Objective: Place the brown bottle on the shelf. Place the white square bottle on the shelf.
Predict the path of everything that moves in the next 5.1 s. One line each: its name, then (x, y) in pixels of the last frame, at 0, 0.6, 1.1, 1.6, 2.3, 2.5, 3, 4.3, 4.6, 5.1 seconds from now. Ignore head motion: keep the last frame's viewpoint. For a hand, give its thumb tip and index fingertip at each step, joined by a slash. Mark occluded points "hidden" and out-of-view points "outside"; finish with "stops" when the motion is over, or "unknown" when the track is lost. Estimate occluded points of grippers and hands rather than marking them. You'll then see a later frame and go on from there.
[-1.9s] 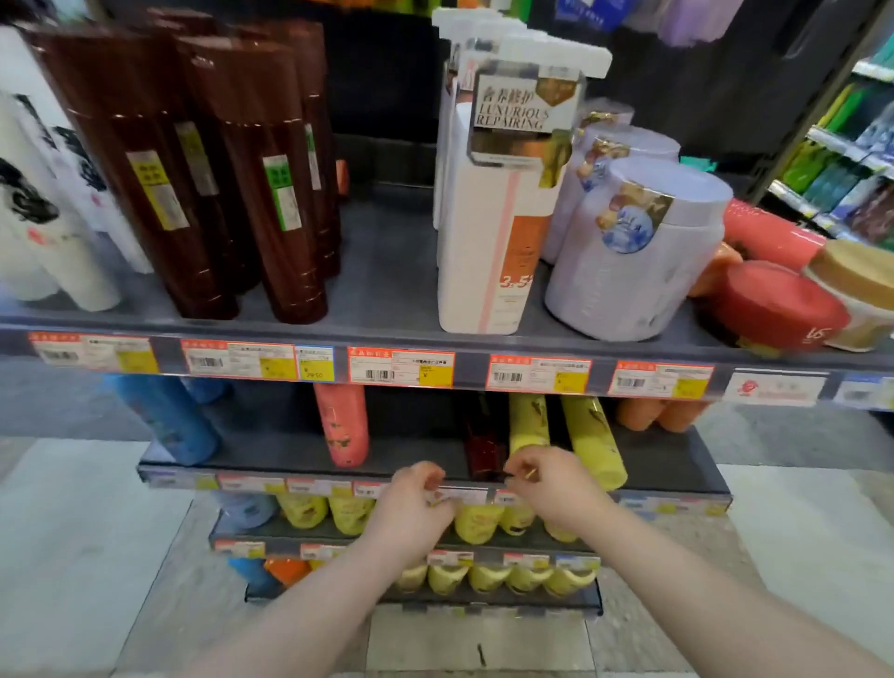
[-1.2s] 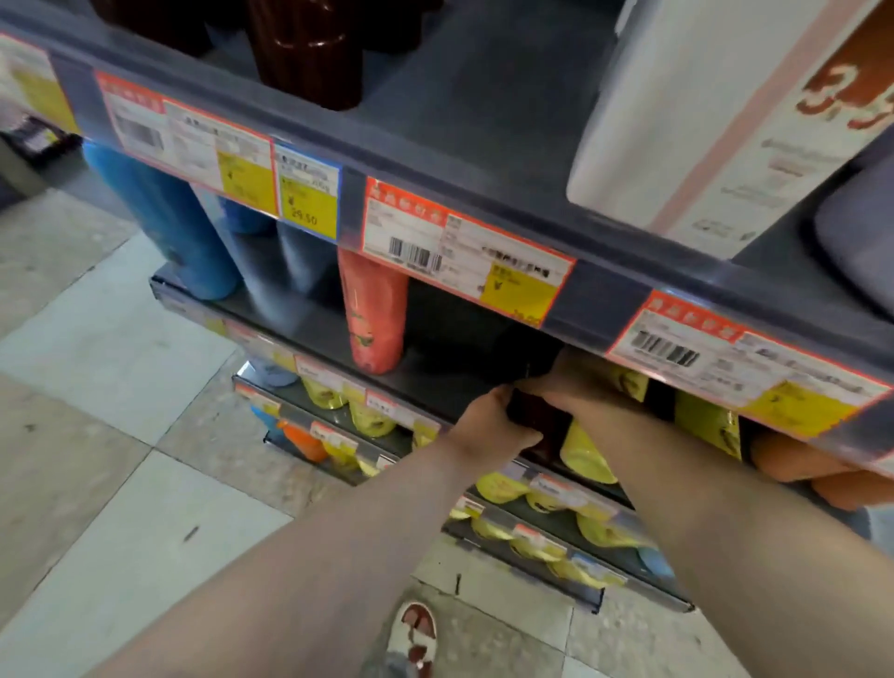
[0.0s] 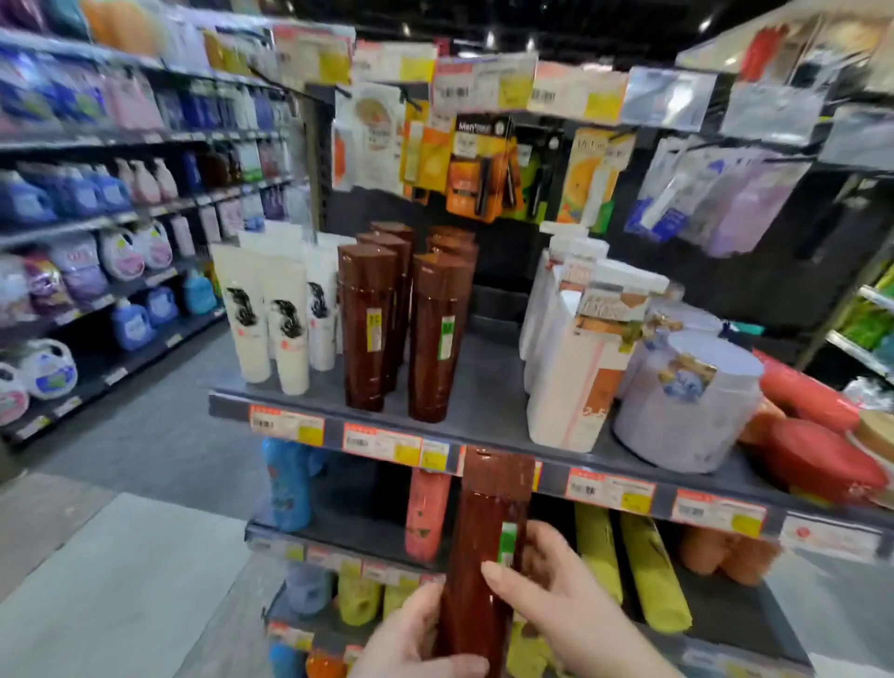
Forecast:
brown bottle with green sticker: (485, 559) (384, 351) (382, 331) (394, 330) (435, 315) (431, 322) (432, 319) (431, 321) (440, 299) (440, 299)
brown bottle with green sticker: (437, 337) (437, 337) (439, 339) (439, 323) hidden hidden hidden (468, 277) stops
left hand: outside/(495, 599) (437, 423)/(403, 378) (429, 384)/(402, 345) (431, 382)/(409, 345) (451, 362)/(428, 336) (453, 360)/(404, 324) (451, 362)/(394, 312) (461, 366)/(389, 312) (507, 389)/(473, 314) (590, 404)/(550, 346)
right hand: (463, 581)/(486, 538) (463, 269)/(436, 241) (431, 289)/(405, 236) (427, 274)/(410, 227) (434, 275)/(425, 239) (424, 272)/(420, 241) (424, 260)/(423, 244) (510, 232)/(490, 213) (626, 268)/(621, 229) (570, 397)/(582, 361)

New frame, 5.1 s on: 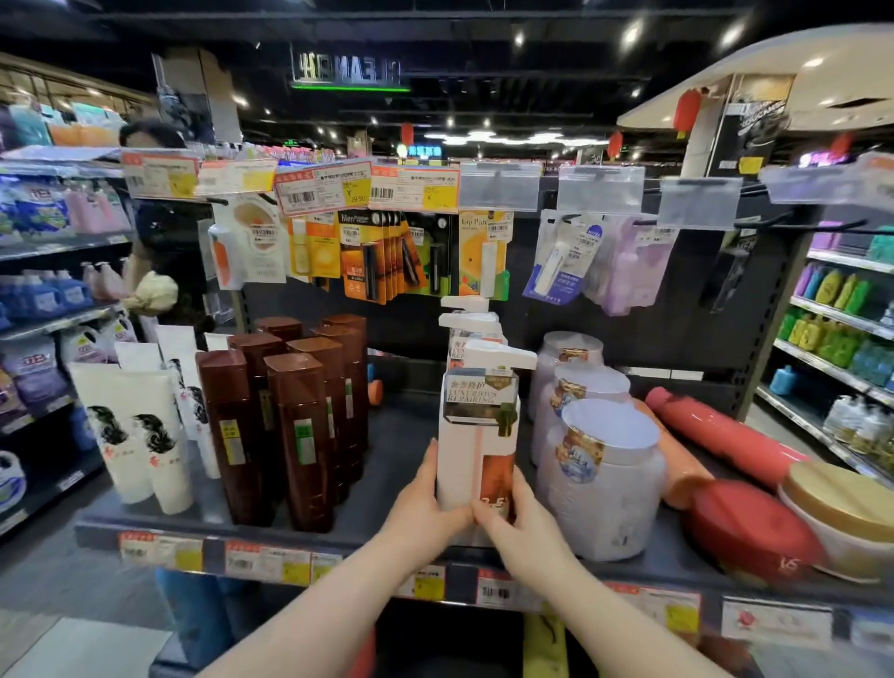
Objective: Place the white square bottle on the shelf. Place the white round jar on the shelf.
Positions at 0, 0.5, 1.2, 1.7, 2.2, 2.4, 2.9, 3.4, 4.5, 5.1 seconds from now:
white square pump bottle: (478, 447) (456, 453) stops
left hand: (491, 501)/(453, 435) (463, 511)/(440, 448) (425, 350)/(445, 352) (455, 286)/(472, 337) (462, 312)/(431, 291) (490, 335)/(455, 295) (489, 336)/(457, 307) (491, 303)/(455, 292) (625, 477)/(597, 398) (624, 478)/(594, 408)
right hand: (467, 496)/(486, 449) (448, 507)/(477, 455) (518, 327)/(510, 330) (473, 318)/(464, 350) (472, 320)/(470, 320) (481, 317)/(479, 296) (463, 322)/(461, 287) (515, 320)/(505, 289) (616, 420)/(600, 405) (620, 418)/(604, 400)

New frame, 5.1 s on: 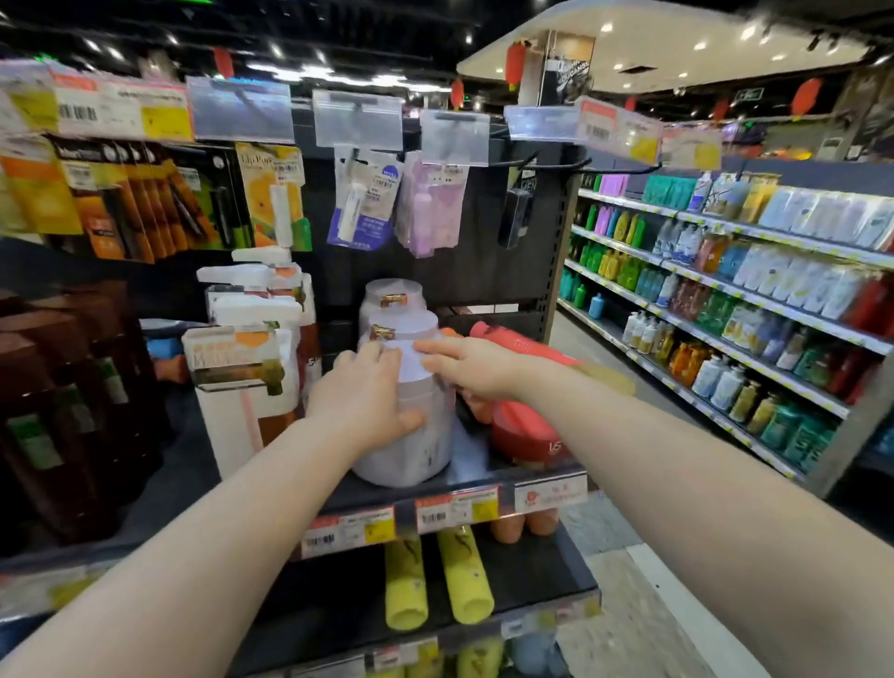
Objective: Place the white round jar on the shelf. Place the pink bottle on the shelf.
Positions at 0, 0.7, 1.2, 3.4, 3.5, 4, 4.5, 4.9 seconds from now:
pink bottle: (524, 345) (524, 345) (533, 355) outside outside outside (282, 665) (256, 589)
orange bottle: (472, 398) (472, 398) (460, 374) hidden hidden outside outside outside
left hand: (426, 408)/(399, 349) (521, 347)/(506, 343) (499, 365)/(443, 341) unknown
right hand: (421, 355)/(411, 341) (548, 342)/(541, 336) (526, 368)/(528, 344) unknown

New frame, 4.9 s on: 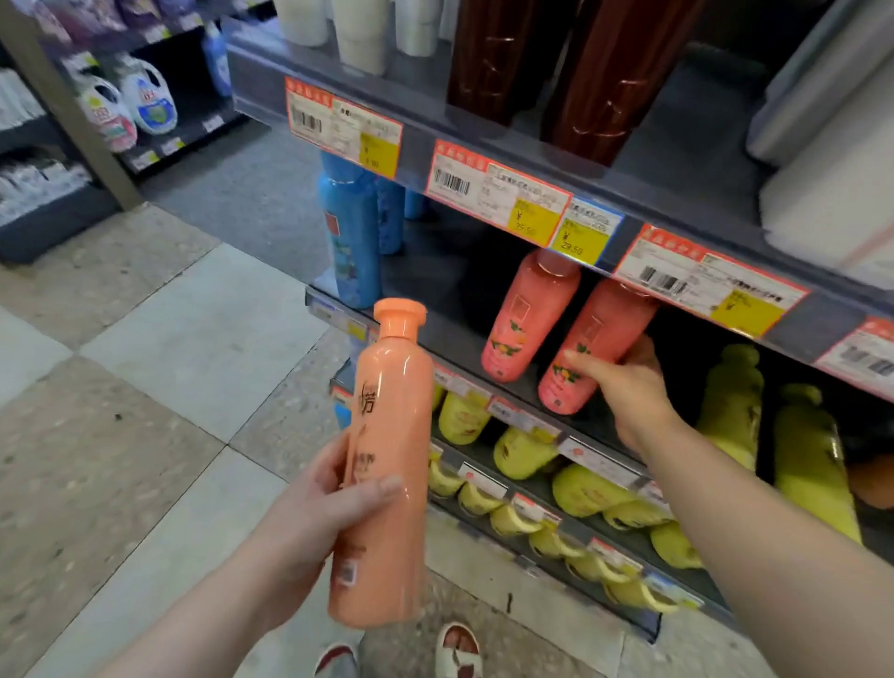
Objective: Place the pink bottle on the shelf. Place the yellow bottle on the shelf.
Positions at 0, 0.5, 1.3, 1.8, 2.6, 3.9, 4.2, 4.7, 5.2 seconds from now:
orange bottle: (384, 466) (389, 456) (625, 567) outside outside outside stops
yellow bottle: (813, 461) (813, 461) (813, 461) (813, 461) (813, 461) (813, 461) (810, 474) (806, 469) (857, 472)
left hand: (407, 516)/(405, 431) (397, 510)/(411, 429) (641, 622)/(632, 523) outside outside (804, 480)/(794, 457) (778, 470)/(755, 430) (770, 469)/(730, 412) (756, 466)/(718, 415)
right hand: (562, 356)/(597, 326) (558, 371)/(590, 339) (647, 555)/(646, 517) outside outside (874, 549)/(876, 544) (811, 466)/(834, 460) (815, 455)/(824, 464) (800, 485)/(873, 461)

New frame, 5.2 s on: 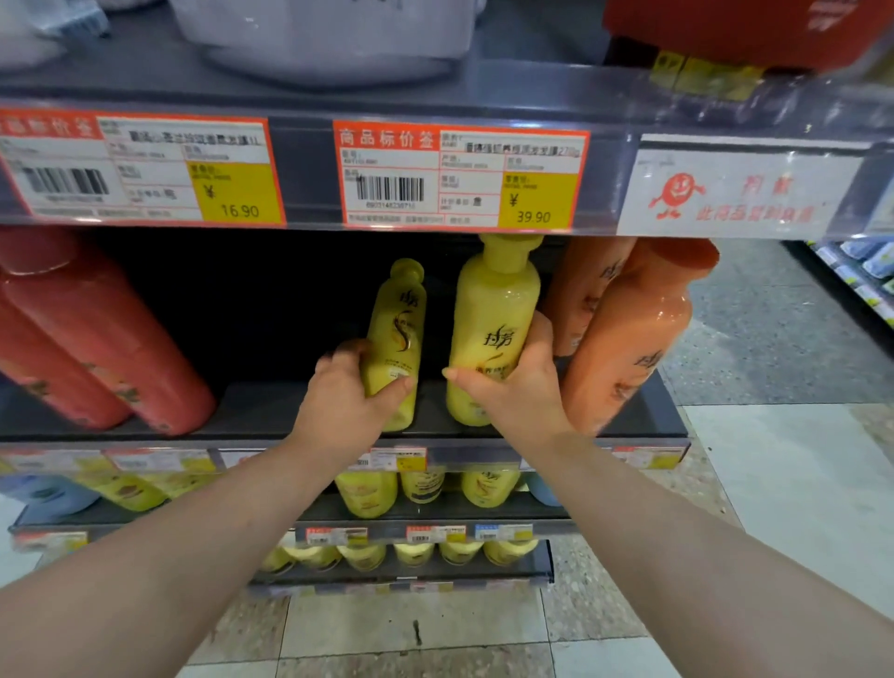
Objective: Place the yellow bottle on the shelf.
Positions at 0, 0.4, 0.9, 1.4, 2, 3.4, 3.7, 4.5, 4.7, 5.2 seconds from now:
yellow bottle: (395, 344) (395, 345) (373, 330) (384, 326) (356, 336) stops
yellow bottle: (492, 331) (487, 326) (488, 327) (486, 325) (444, 335) (441, 328) stops
left hand: (410, 375)/(372, 341) (426, 340)/(358, 343) (384, 347)/(369, 349) (395, 383)/(363, 330) (376, 397)/(344, 342) (414, 408)/(396, 380) (432, 401)/(386, 372) unknown
right hand: (441, 373)/(503, 313) (441, 370)/(497, 309) (441, 370)/(495, 313) (439, 380)/(487, 318) (411, 393)/(445, 323) (467, 432)/(481, 356) (564, 427)/(552, 318) unknown

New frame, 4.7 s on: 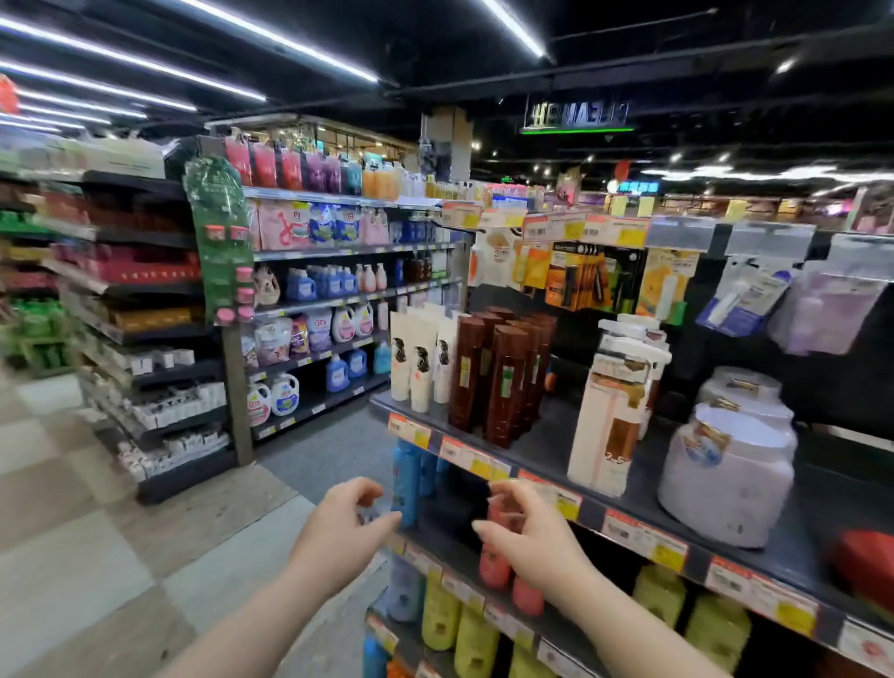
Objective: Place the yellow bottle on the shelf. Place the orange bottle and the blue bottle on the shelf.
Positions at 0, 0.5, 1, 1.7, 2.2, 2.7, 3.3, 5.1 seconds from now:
orange bottle: hidden hidden (497, 363) (497, 363) (497, 363) (497, 363) (480, 359) (420, 300)
left hand: (397, 507)/(386, 490) (275, 436)/(271, 425) (252, 370)/(251, 361) (310, 333)/(311, 326) (359, 327)/(363, 320) (418, 308)/(426, 305) (439, 328)/(450, 325) (389, 291)/(419, 294)
right hand: (469, 519)/(481, 483) (305, 431)/(327, 405) (282, 369)/(295, 353) (323, 333)/(333, 322) (377, 322)/(391, 315) (462, 330)/(482, 325) (454, 348)/(472, 340) (488, 335)/(501, 360)

